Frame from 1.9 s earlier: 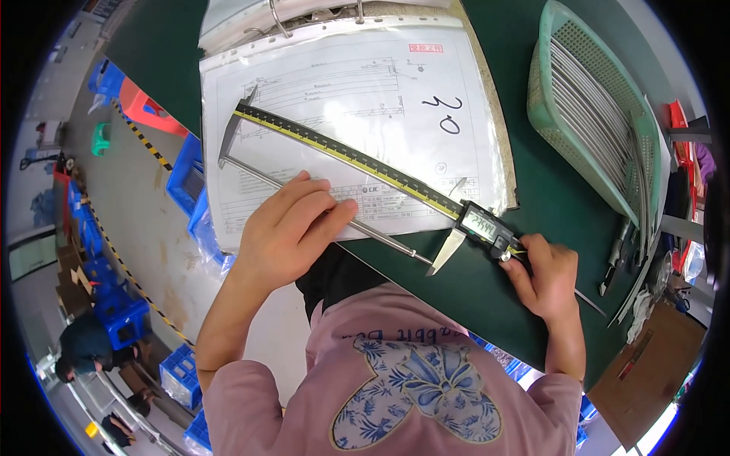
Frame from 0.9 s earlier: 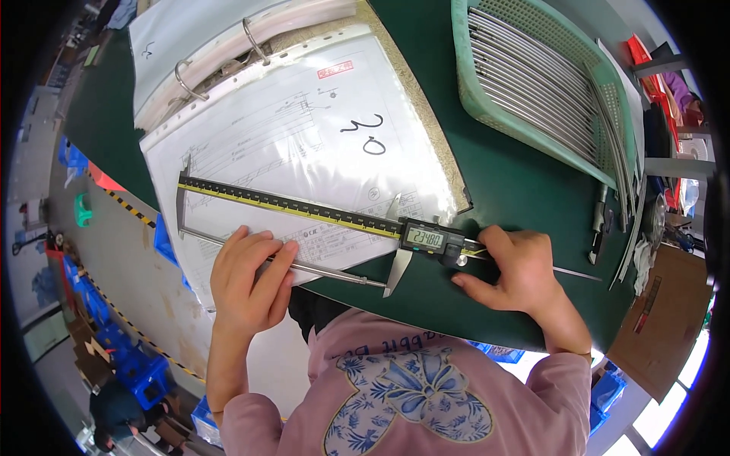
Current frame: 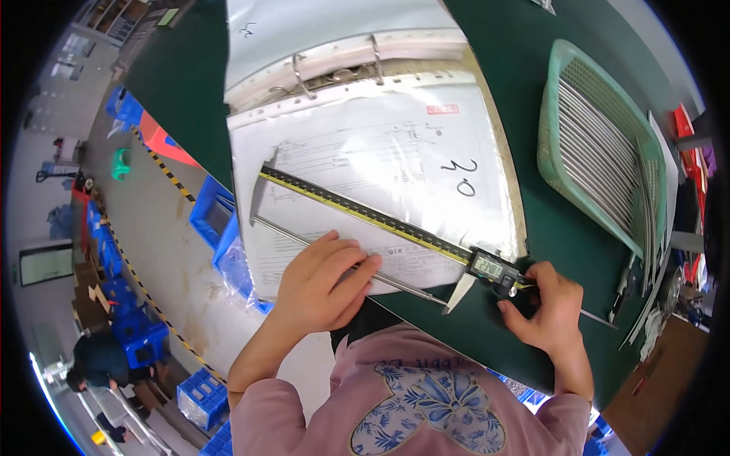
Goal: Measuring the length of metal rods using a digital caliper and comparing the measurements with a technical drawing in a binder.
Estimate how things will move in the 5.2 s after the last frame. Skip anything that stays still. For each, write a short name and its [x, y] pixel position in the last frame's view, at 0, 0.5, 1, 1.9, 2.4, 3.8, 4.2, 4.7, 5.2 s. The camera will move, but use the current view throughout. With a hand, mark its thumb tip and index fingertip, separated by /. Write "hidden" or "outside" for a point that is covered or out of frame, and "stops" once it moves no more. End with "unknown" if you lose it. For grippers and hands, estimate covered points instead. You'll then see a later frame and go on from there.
long digital caliper with black and yellow scale: [415, 234] [419, 231] [414, 238] [424, 244] [410, 236] [429, 231] [428, 212] [436, 207] [433, 208]
steel rod with stepped tip: [347, 263] [350, 263] [343, 257] [632, 206] [635, 207] hidden hidden hidden hidden
steel rod with stepped tip: hidden hidden hidden hidden hidden [403, 173] [347, 277] [357, 262] [355, 258]
left hand: [362, 281]/[377, 259] [366, 282]/[381, 260] [349, 272]/[362, 260] [640, 213]/[646, 213] [578, 198]/[581, 181] [395, 199]/[438, 146] [346, 269]/[353, 259] [355, 264]/[363, 249] [352, 264]/[361, 246]
right hand: [505, 303]/[529, 282] [506, 295]/[522, 271] [494, 295]/[507, 272] [454, 283]/[473, 266] [461, 282]/[479, 268] [492, 288]/[508, 269] [511, 284]/[524, 262] [522, 279]/[528, 262] [521, 279]/[527, 262]

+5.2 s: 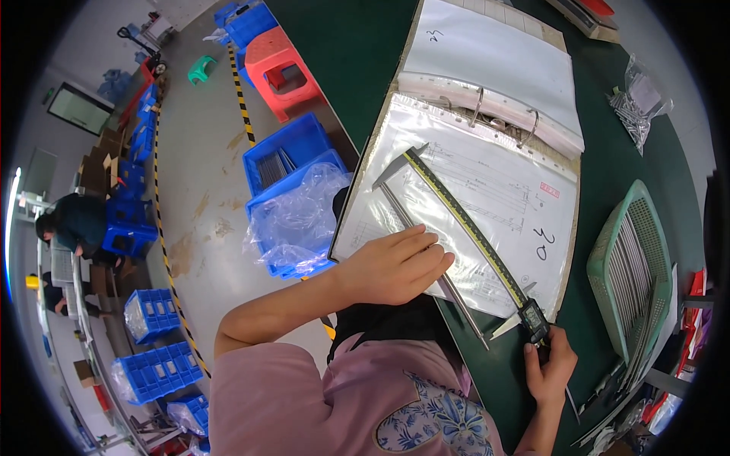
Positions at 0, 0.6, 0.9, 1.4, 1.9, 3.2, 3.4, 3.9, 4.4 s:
long digital caliper with black and yellow scale: [494, 260] [492, 261] [491, 262] [488, 260] [490, 258] [478, 273] [476, 271] [476, 273] [482, 272]
left hand: [429, 268]/[448, 256] [427, 268]/[438, 262] [426, 266]/[440, 261] [428, 269]/[442, 259] [429, 266]/[448, 259] [412, 253]/[434, 248] [409, 251]/[434, 248] [404, 252]/[432, 245] [406, 250]/[428, 244]
right hand: [534, 346]/[544, 334] [529, 348]/[544, 336] [528, 350]/[544, 336] [530, 351]/[543, 335] [529, 349]/[544, 335] [511, 353]/[533, 347] [508, 356]/[533, 346] [508, 359]/[532, 346] [513, 350]/[533, 346]

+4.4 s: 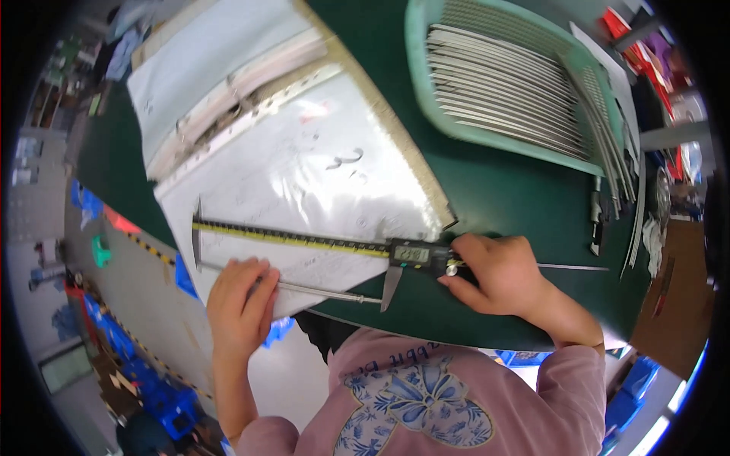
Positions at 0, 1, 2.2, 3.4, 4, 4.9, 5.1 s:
long digital caliper with black and yellow scale: [340, 245] [330, 253] [336, 229] [369, 211] [354, 234] [343, 246] [341, 245]
steel rod with stepped tip: [287, 286] [566, 121] hidden hidden hidden hidden hidden
steel rod with stepped tip: hidden hidden [357, 191] [307, 262] [297, 286] [290, 291] [286, 288]
left hand: [268, 292]/[271, 277] [551, 99]/[566, 101] [378, 228]/[384, 214] [312, 290]/[309, 278] [290, 295]/[291, 284] [281, 298]/[288, 284] [278, 296]/[284, 280]
right hand: [445, 277]/[465, 254] [411, 282]/[423, 263] [447, 272]/[466, 251] [471, 262]/[481, 240] [467, 273]/[475, 250] [449, 283]/[473, 257] [445, 285]/[472, 257]

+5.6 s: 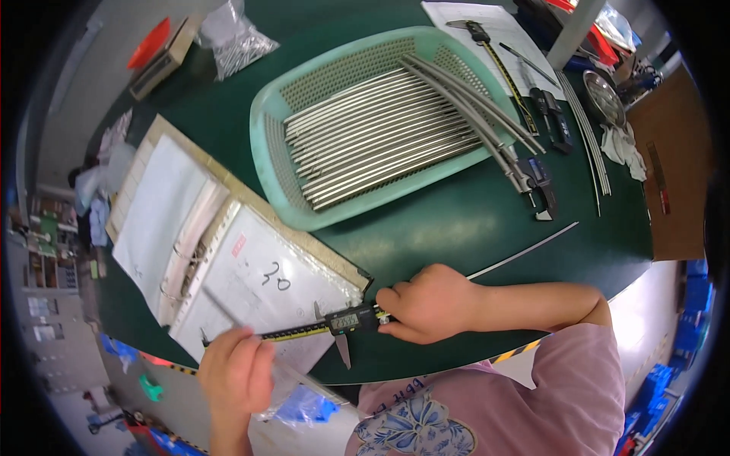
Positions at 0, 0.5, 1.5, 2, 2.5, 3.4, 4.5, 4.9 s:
long digital caliper with black and yellow scale: [300, 332] [294, 331] [297, 328] [319, 319] [324, 288] [327, 285] [325, 307] [321, 314]
steel rod with stepped tip: [268, 356] [470, 108] [479, 100] hidden hidden hidden hidden hidden
steel rod with stepped tip: hidden hidden hidden [293, 261] [289, 353] [283, 355] [287, 364] [285, 364]
left hand: [268, 347]/[264, 341] [452, 97]/[466, 89] [375, 165]/[365, 158] [275, 293]/[275, 273] [288, 360]/[281, 353] [285, 361]/[278, 358] [276, 373]/[271, 362] [273, 371]/[270, 362]
right hand: [387, 327]/[400, 303] [369, 334]/[382, 310] [378, 331]/[391, 305] [398, 322]/[410, 297] [417, 293]/[422, 272] [421, 287]/[425, 270] [414, 310]/[422, 285] [404, 319]/[429, 291]

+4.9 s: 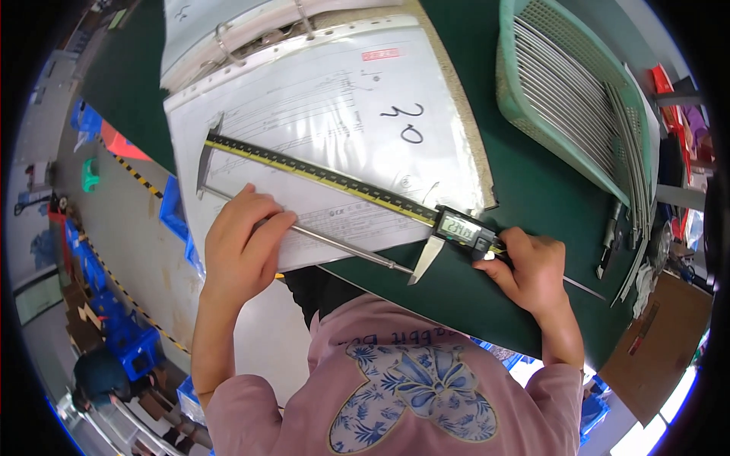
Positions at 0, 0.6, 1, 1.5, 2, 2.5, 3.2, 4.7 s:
long digital caliper with black and yellow scale: [380, 196] [374, 202] [368, 198] [376, 203] [385, 203] [384, 200] [378, 205] [396, 167]
steel rod with stepped tip: [303, 230] [304, 235] [299, 232] [298, 233] [633, 174] hidden hidden hidden
left hand: [276, 230]/[289, 216] [276, 231]/[286, 208] [274, 229]/[284, 206] [268, 200]/[277, 189] [630, 145]/[641, 152] [556, 132]/[560, 119] [551, 134]/[556, 127] [322, 235]/[321, 227]
right hand: [472, 265]/[510, 256] [468, 275]/[505, 252] [468, 269]/[501, 251] [450, 262]/[476, 250] [436, 254]/[460, 240] [440, 255]/[464, 244] [446, 257]/[474, 246] [495, 242]/[510, 226]

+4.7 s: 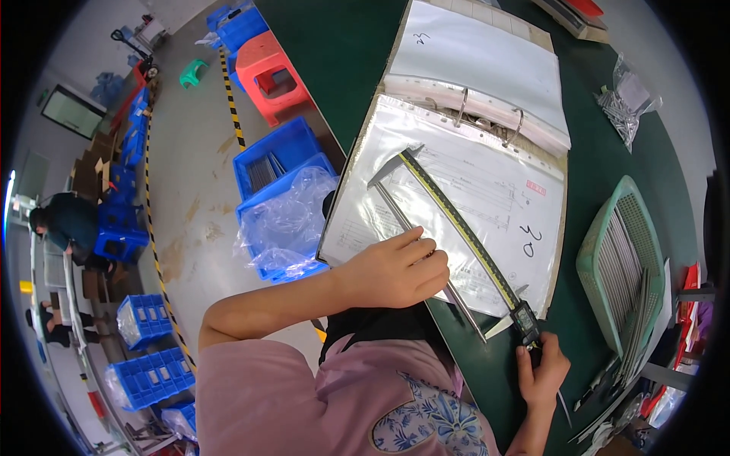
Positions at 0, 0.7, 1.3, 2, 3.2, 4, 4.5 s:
long digital caliper with black and yellow scale: [485, 261] [476, 270] [470, 270] [466, 276] [498, 281] [480, 278] [466, 275]
steel rod with stepped tip: [430, 261] [424, 264] [423, 264] [417, 266] [632, 330] hidden hidden
left hand: [427, 275]/[434, 269] [408, 262]/[427, 257] [407, 264]/[428, 255] [400, 258]/[424, 253] [634, 310]/[637, 324] [586, 293]/[589, 286] [579, 254]/[597, 255]
right hand: [521, 348]/[537, 342] [512, 356]/[533, 348] [510, 358]/[529, 354] [497, 363]/[525, 355] [486, 340]/[503, 341] [485, 342]/[504, 346] [493, 349]/[515, 346]

